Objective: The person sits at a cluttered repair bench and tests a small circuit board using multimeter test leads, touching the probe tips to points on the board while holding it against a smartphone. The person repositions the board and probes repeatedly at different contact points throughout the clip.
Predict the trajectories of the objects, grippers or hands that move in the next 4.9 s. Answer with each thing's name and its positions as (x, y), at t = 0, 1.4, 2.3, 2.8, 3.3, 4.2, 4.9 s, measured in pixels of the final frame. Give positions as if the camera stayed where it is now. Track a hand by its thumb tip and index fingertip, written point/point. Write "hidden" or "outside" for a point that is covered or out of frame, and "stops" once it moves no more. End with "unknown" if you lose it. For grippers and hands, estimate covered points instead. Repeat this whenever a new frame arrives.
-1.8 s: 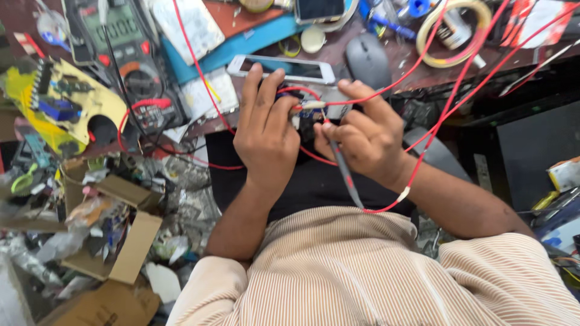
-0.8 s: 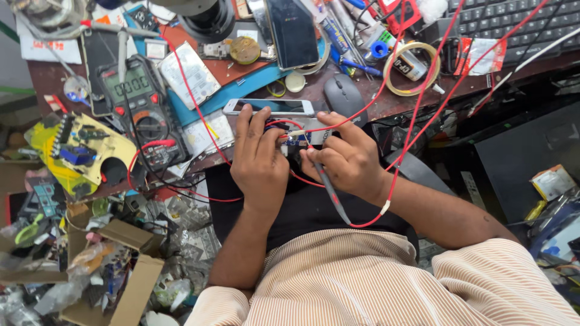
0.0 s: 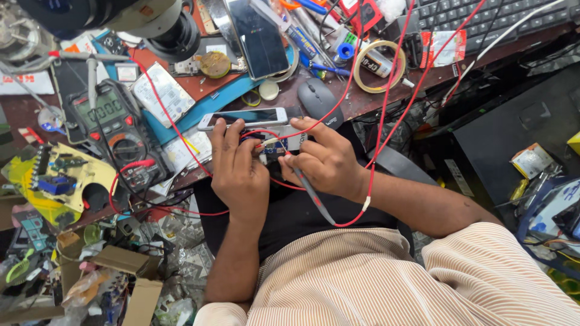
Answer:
right hand: (282, 156)/(295, 158) (285, 153)/(303, 159) (289, 155)/(305, 158) (287, 154)/(303, 159) (287, 152)/(304, 159) (286, 154)/(303, 160) (295, 163)/(304, 165)

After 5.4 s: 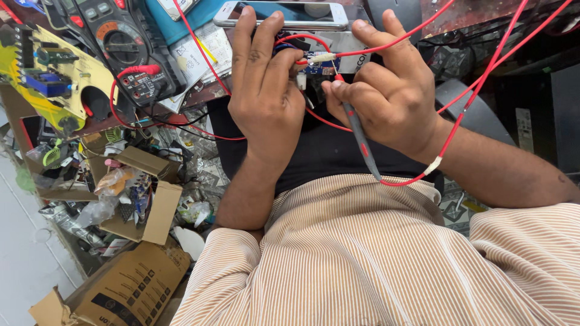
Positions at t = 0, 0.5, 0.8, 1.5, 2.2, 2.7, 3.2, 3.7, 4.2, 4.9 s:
grey test probe with red lead: (360, 138) (360, 137) (360, 137) (480, 174) (457, 137) (451, 142) (446, 134) (433, 138) (398, 157) (423, 145)
small blue circuit board: (319, 66) (319, 66) (320, 66) (323, 63) (323, 65) (323, 64) (314, 66) (318, 60) (318, 60) (331, 56)
left hand: (285, 62)/(294, 55) (286, 62)/(293, 56) (288, 58)/(295, 54) (290, 54)/(294, 52) (290, 55)/(295, 52) (287, 56)/(296, 53) (275, 65)/(289, 56) (283, 50)/(287, 51) (288, 49)/(289, 51) (296, 48)/(296, 50)
right hand: (331, 87)/(347, 91) (333, 86)/(345, 90) (334, 84)/(346, 89) (417, 163)/(395, 149) (525, 73)/(480, 118) (490, 83)/(454, 121) (496, 68)/(436, 70) (473, 78)/(416, 72) (424, 104)/(379, 121) (385, 170)/(374, 165)

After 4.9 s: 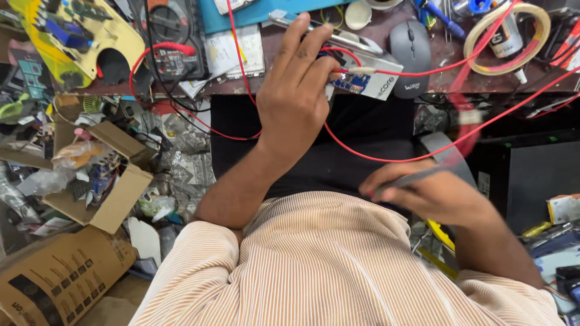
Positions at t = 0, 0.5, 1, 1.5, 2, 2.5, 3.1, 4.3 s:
grey test probe with red lead: (412, 178) (454, 122) (433, 130) (430, 129) (421, 132) (419, 136) (406, 136) (402, 136)
left hand: (323, 66)/(324, 67) (322, 69)/(326, 65) (326, 67)/(328, 68) (323, 69)/(327, 67) (321, 68)/(326, 64) (322, 69)/(325, 65) (314, 73)/(322, 65) (311, 78)/(320, 66)
right hand: (375, 194)/(364, 188) (388, 91)/(417, 86) (371, 95)/(407, 98) (366, 91)/(400, 96) (362, 91)/(391, 96) (362, 93)/(388, 99) (356, 93)/(378, 99) (355, 95)/(377, 99)

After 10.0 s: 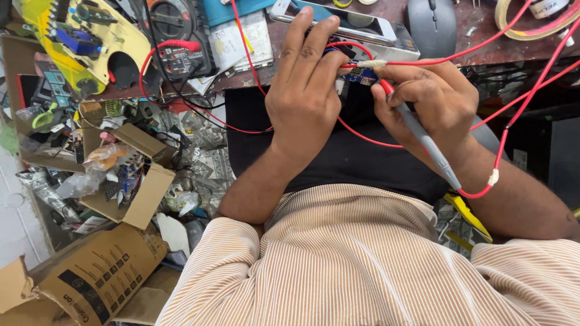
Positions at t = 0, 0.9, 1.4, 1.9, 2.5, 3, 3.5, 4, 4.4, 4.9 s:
grey test probe with red lead: (421, 136) (421, 137) (417, 139) (412, 141) (411, 140) (408, 140) (402, 142) (408, 139) (410, 139) (414, 138)
small blue circuit board: (362, 74) (360, 74) (359, 76) (356, 77) (356, 74) (354, 75) (349, 74) (357, 72) stops
left hand: (330, 59)/(336, 57) (333, 60)/(336, 58) (328, 62)/(334, 59) (320, 68)/(330, 64) (322, 67)/(331, 59) (317, 68)/(329, 61) (319, 65)/(327, 62) (327, 59)/(334, 56) (327, 58)/(333, 56) (334, 56)/(336, 56)
right hand: (374, 83)/(403, 95) (372, 83)/(401, 96) (370, 86)/(398, 97) (367, 89)/(395, 98) (367, 86)/(394, 96) (366, 88)/(393, 96) (363, 89)/(389, 97) (369, 82)/(393, 93) (369, 85)/(395, 94) (372, 84)/(399, 95)

